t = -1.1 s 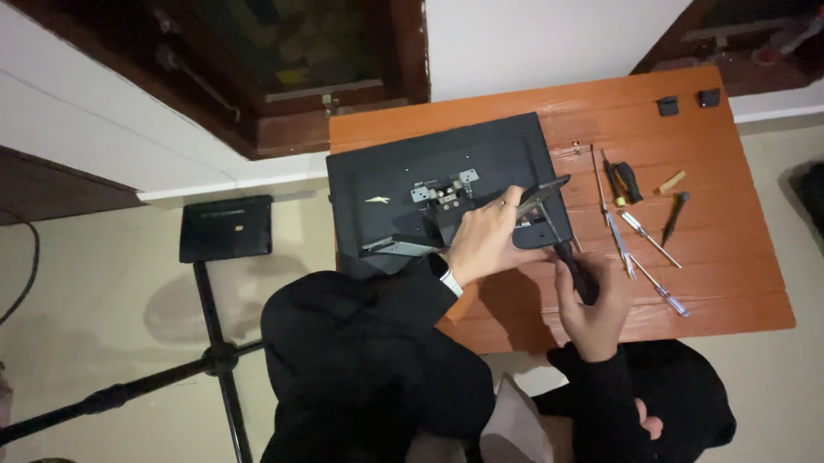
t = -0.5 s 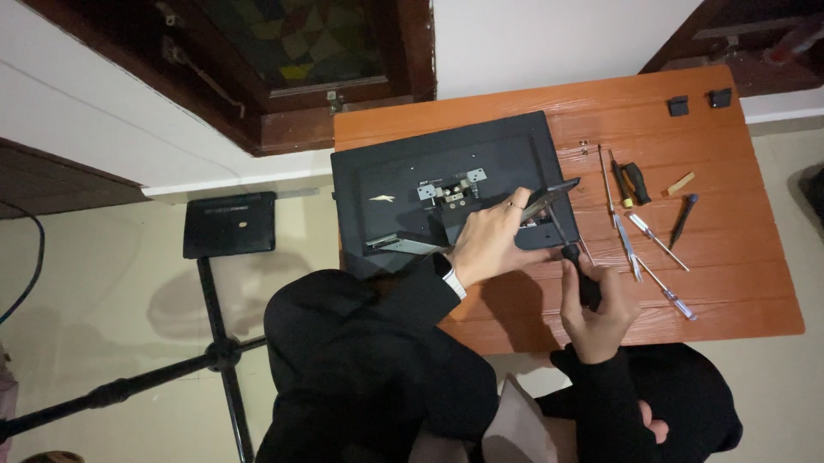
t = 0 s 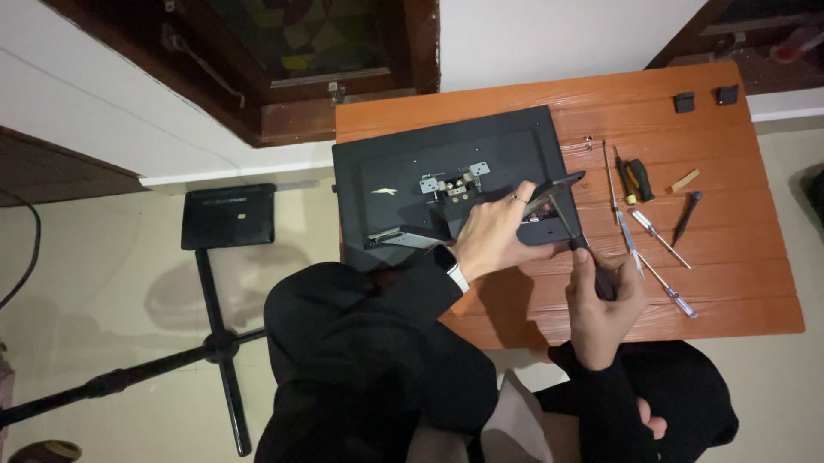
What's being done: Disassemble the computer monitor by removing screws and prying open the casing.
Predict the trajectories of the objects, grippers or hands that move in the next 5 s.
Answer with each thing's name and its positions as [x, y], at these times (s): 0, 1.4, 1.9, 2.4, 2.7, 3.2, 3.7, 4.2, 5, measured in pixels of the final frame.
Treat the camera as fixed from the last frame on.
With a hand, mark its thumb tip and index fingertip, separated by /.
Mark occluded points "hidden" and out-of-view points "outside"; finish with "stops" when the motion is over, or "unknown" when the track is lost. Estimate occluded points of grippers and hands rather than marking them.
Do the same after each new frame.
large black-handled screwdriver: [579, 247] [575, 239] [569, 240] [570, 242] [572, 242] [577, 242] [570, 244] [575, 245] [578, 230]
left hand: [555, 255]/[533, 193] [539, 220]/[535, 179] [534, 214]/[535, 180] [535, 216]/[534, 181] [538, 222]/[535, 183] [539, 223]/[537, 181] [535, 220]/[531, 181] [537, 216]/[539, 179] [542, 214]/[543, 171]
right hand: [583, 249]/[586, 262] [571, 245]/[587, 243] [567, 250]/[588, 243] [571, 253]/[577, 247] [575, 254]/[583, 244] [590, 249]/[586, 250] [565, 257]/[594, 256] [572, 248]/[586, 238] [587, 236]/[586, 237]

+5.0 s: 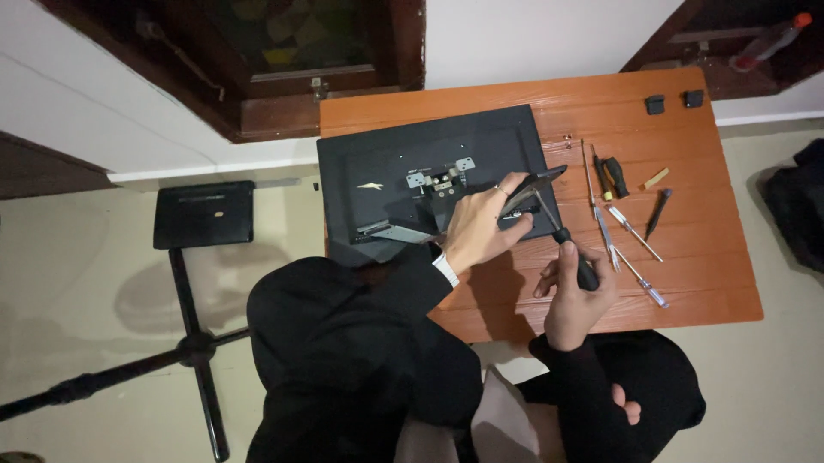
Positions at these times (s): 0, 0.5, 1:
right hand: [571, 243]/[570, 244] [553, 250]/[565, 250] [555, 253]/[562, 252]

